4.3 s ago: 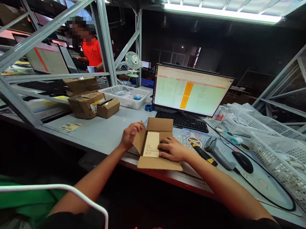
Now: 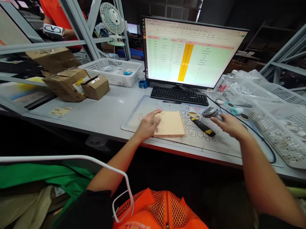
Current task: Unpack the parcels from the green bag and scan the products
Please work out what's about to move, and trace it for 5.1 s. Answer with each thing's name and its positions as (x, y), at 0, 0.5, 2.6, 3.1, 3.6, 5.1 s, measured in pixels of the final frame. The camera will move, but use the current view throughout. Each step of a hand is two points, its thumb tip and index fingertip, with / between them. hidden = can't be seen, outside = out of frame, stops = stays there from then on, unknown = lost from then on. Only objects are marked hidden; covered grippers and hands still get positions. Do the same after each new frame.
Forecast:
cream Sbeauty product box: (168, 123) (168, 124) (159, 132) (212, 129) hidden hidden
grey barcode scanner: (213, 114) (182, 115) (215, 119) stops
left hand: (161, 118)/(164, 112) (151, 122)/(152, 116) (144, 121)/(146, 124) (150, 120)/(149, 122) unknown
right hand: (210, 119)/(215, 123) (181, 121)/(186, 123) (169, 139)/(168, 135) (230, 147)/(221, 142) outside (236, 127)/(237, 122)

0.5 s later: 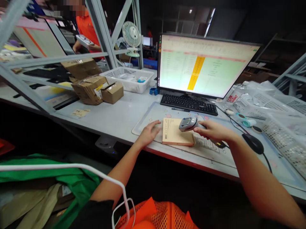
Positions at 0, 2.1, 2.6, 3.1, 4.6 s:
cream Sbeauty product box: (177, 132) (169, 140) (223, 141) hidden hidden
grey barcode scanner: (192, 124) (225, 130) stops
left hand: (161, 129)/(162, 123) (156, 128)/(156, 130) (161, 127)/(158, 129) unknown
right hand: (191, 130)/(196, 133) (179, 147)/(177, 143) (244, 161)/(233, 155) outside (248, 140)/(249, 135)

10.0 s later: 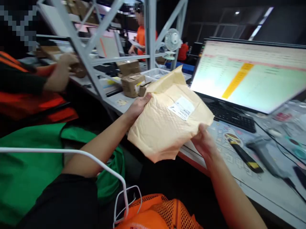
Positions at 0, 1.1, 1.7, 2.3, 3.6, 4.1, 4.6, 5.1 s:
grey barcode scanner: (265, 156) (265, 156) (261, 146) (219, 123) hidden (273, 163) stops
tan padded Sbeauty mailer: (170, 118) (182, 122) (184, 125) (184, 125) (184, 125) (183, 129) (189, 124) (205, 157)
black and yellow utility knife: (245, 156) (245, 156) (245, 156) (245, 156) (245, 156) (246, 148) (272, 142) outside
left hand: (150, 91)/(152, 103) (199, 140)/(195, 138) (210, 149)/(209, 137) (211, 150)/(209, 137) (180, 152)/(192, 137) (175, 148)/(187, 140) (170, 116)/(175, 117) (216, 120)/(208, 117)
right hand: (199, 122)/(193, 116) (192, 134)/(196, 125) (253, 151)/(264, 151) (220, 133)/(221, 133) (233, 122)/(239, 119) (231, 141)/(232, 138) (262, 141)/(258, 132) (274, 138)/(277, 135)

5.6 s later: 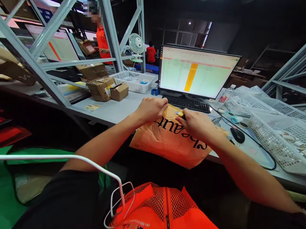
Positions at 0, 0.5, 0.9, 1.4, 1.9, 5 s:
tan padded Sbeauty mailer: (172, 137) (157, 134) (147, 141) (154, 144) (162, 149) hidden
black and yellow utility knife: (184, 116) (212, 117) (197, 126) (204, 132) stops
left hand: (166, 106)/(164, 108) (141, 106)/(140, 107) (136, 118)/(135, 120) (144, 129)/(146, 125) (153, 150)/(152, 154) unknown
right hand: (178, 117)/(184, 118) (203, 116)/(209, 119) (192, 124)/(192, 122) (155, 135)/(163, 139) (168, 126)/(171, 131) unknown

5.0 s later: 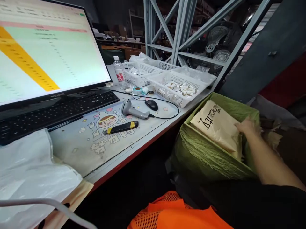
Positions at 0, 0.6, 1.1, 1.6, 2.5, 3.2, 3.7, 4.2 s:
grey barcode scanner: (133, 111) (133, 111) (133, 111) (133, 111) (127, 109) (95, 117) (113, 96) (77, 119)
white and yellow Sbeauty plastic pouch: hidden (20, 191) (16, 187) outside outside outside outside (66, 176)
white and yellow Sbeauty plastic pouch: hidden (60, 223) outside (83, 119) (85, 155) (70, 179) stops

